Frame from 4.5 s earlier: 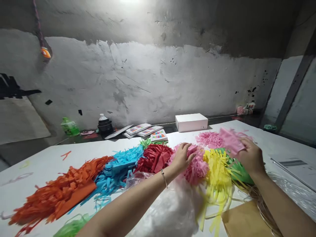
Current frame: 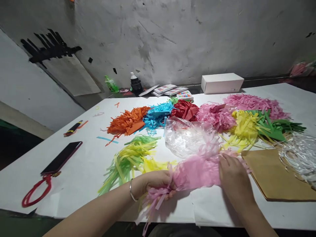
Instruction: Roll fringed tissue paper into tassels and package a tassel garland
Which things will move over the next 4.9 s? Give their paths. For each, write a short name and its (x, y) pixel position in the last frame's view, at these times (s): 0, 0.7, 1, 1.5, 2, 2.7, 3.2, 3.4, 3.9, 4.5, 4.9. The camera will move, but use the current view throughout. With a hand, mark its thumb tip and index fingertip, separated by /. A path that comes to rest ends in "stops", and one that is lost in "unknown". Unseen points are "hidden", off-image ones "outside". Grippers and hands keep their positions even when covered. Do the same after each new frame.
pink fringed tissue paper sheet: (197, 172) (191, 171) (199, 179) (194, 175) (192, 171) (191, 171) (191, 177) (190, 177) (187, 176) (194, 180) (194, 179)
right hand: (219, 165)/(214, 158) (187, 193)/(189, 173) (211, 182)/(214, 170) (206, 192)/(199, 187) (201, 165)/(202, 173) (197, 175)/(195, 181) (204, 184)/(197, 184) (205, 176)/(202, 183) (198, 181)/(193, 186) (207, 185)/(202, 189) (206, 177)/(203, 180)

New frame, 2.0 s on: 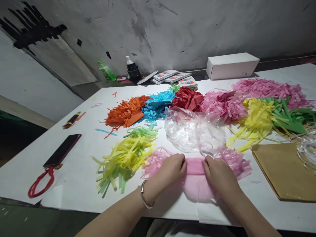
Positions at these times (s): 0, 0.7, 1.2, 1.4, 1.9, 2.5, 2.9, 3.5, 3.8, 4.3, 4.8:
pink fringed tissue paper sheet: (195, 166) (194, 167) (194, 173) (193, 173) (190, 172) (197, 176) (197, 175) (192, 173) (197, 178) (199, 176) (199, 170)
left hand: (185, 162)/(183, 168) (186, 167)/(189, 162) (184, 177)/(186, 179) (183, 171)/(181, 178) (185, 172)/(181, 171) (187, 177)/(186, 178) (186, 172)/(185, 174) (189, 174)/(189, 177) (188, 176)/(188, 179) (190, 176)/(189, 179) (201, 186)/(199, 185)
right hand: (205, 160)/(206, 168) (202, 171)/(198, 177) (209, 181)/(201, 181) (209, 172)/(206, 179) (202, 178)/(196, 183) (212, 182)/(206, 186) (211, 174)/(207, 176) (198, 176)/(197, 184) (209, 180)/(204, 184) (209, 176)/(203, 179) (206, 173)/(202, 177)

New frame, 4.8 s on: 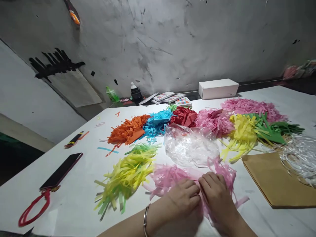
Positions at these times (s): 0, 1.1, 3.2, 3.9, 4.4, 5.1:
pink fringed tissue paper sheet: (197, 182) (195, 183) hidden (180, 174) (179, 174) (187, 169)
left hand: (199, 198)/(198, 198) (201, 175)/(196, 178) (180, 143)/(184, 141) (182, 142)/(187, 143) (186, 146)/(187, 149) (188, 157)/(186, 154)
right hand: (203, 184)/(200, 189) (204, 173)/(198, 172) unknown

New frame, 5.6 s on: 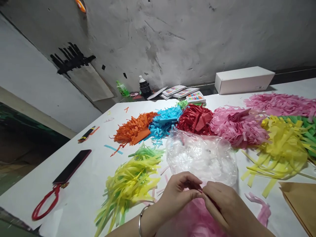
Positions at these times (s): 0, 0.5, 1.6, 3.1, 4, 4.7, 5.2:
pink fringed tissue paper sheet: (198, 212) (197, 210) (155, 174) stops
pink fringed tissue paper sheet: hidden hidden (204, 224) outside outside outside outside
left hand: (205, 195)/(200, 185) (199, 191)/(201, 184) (183, 225)/(188, 215) outside/(218, 231) (203, 236)/(209, 233) (206, 231)/(210, 232) (197, 227)/(201, 230)
right hand: (204, 194)/(208, 206) (203, 192)/(201, 200) outside outside outside/(227, 220) outside outside

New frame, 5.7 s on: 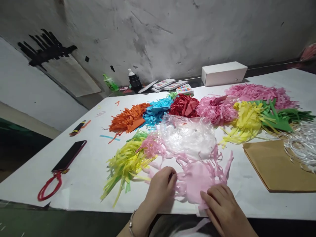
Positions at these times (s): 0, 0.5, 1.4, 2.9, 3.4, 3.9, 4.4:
pink fringed tissue paper sheet: (197, 181) (199, 183) (196, 181) (190, 174) (189, 175) (193, 176) (192, 178)
left hand: (173, 175)/(176, 179) (201, 203)/(206, 202) (190, 194)/(196, 194) (181, 173)/(185, 172) (179, 173)/(182, 170) (187, 183)/(191, 183) (185, 183)/(191, 185)
right hand: (209, 204)/(199, 196) (219, 203)/(209, 199) (208, 193)/(201, 188) (198, 173)/(194, 173) (194, 181)/(190, 176) (200, 184)/(195, 181) (205, 182)/(197, 185)

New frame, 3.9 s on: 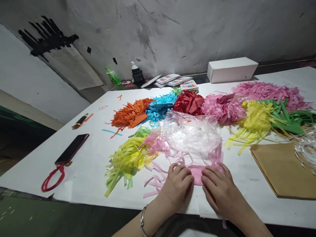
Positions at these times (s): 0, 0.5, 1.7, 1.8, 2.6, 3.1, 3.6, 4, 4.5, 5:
pink fringed tissue paper sheet: (197, 175) (196, 178) (196, 177) (196, 177) (197, 177) (196, 180) (199, 184) (198, 182) (198, 181) (194, 182)
left hand: (190, 182)/(194, 182) (189, 181)/(195, 184) (186, 176)/(188, 166) (185, 176)/(183, 162) (190, 180)/(192, 181) (189, 184)/(188, 179) (194, 187)/(197, 186) (189, 180)/(190, 185) (192, 182)/(195, 184) (193, 182)/(193, 185)
right hand: (204, 184)/(199, 181) (210, 182)/(202, 185) (205, 172)/(211, 159) (206, 172)/(216, 157) (207, 177)/(201, 177) (209, 182)/(201, 183) (208, 185)/(201, 186) (210, 178)/(208, 182) (204, 184)/(201, 186) (200, 181)/(199, 188)

